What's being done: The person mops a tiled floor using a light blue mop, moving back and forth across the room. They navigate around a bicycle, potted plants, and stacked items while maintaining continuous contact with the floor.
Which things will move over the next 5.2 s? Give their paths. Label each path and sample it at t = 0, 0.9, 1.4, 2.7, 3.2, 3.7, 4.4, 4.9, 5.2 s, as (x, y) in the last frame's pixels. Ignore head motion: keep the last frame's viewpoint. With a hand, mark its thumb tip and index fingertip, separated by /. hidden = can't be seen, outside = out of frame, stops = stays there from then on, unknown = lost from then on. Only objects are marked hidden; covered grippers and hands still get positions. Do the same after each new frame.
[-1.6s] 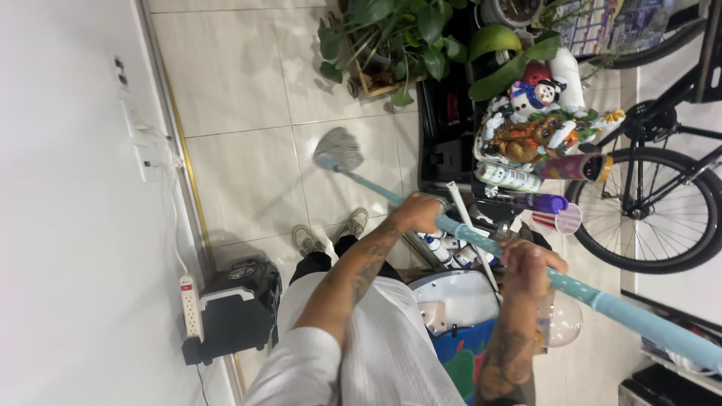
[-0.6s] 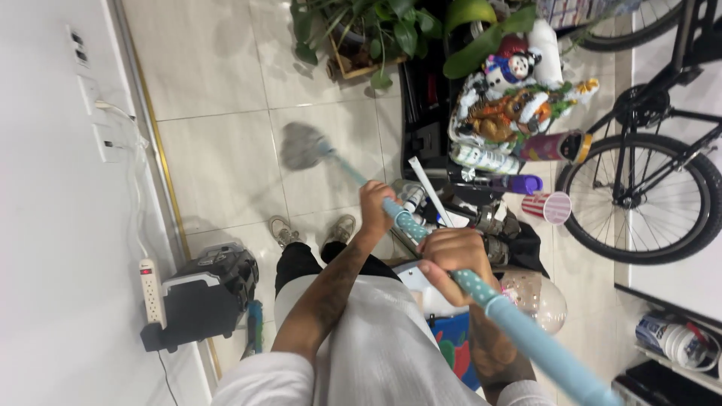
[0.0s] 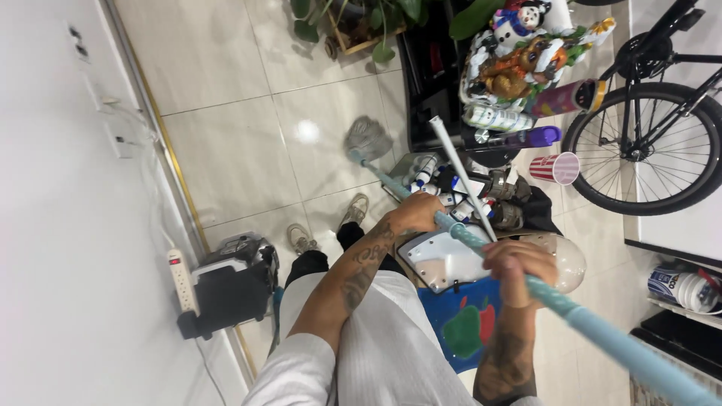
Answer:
light blue string mop: (447, 222) (356, 270) (478, 266) (364, 318) (360, 297) (358, 258) (410, 247) (473, 288) (460, 305)
left hand: (438, 228)/(444, 218) (349, 244)/(345, 255) (465, 241)/(458, 248) (346, 302)/(348, 303) (348, 282)/(344, 282) (358, 248)/(343, 259) (409, 233)/(399, 234) (460, 264)/(460, 264) (452, 286)/(447, 286)
right hand: (506, 257)/(498, 280) (403, 313)/(414, 323) (529, 354)/(533, 347) (408, 386)/(413, 390) (406, 367)/(421, 366) (426, 306)/(427, 312) (568, 359)/(534, 349) outside/(537, 399) (535, 392)/(521, 397)

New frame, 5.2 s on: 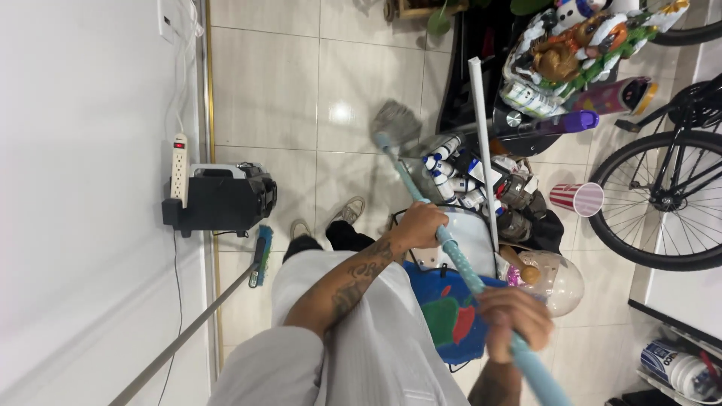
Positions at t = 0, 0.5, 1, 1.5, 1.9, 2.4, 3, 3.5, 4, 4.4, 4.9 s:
light blue string mop: (444, 236) (343, 263) (407, 299) (442, 336) (352, 329) (370, 359) outside outside outside outside outside
left hand: (440, 236)/(436, 232) (357, 248)/(349, 254) (416, 270)/(406, 278) (441, 317)/(431, 315) (356, 311)/(356, 306) (383, 318)/(375, 325) (406, 377)/(406, 377) (344, 385)/(337, 393) (361, 396)/outside outside outside
right hand: (500, 305)/(482, 315) (399, 335)/(396, 352) (448, 404)/outside outside outside outside outside outside outside outside outside

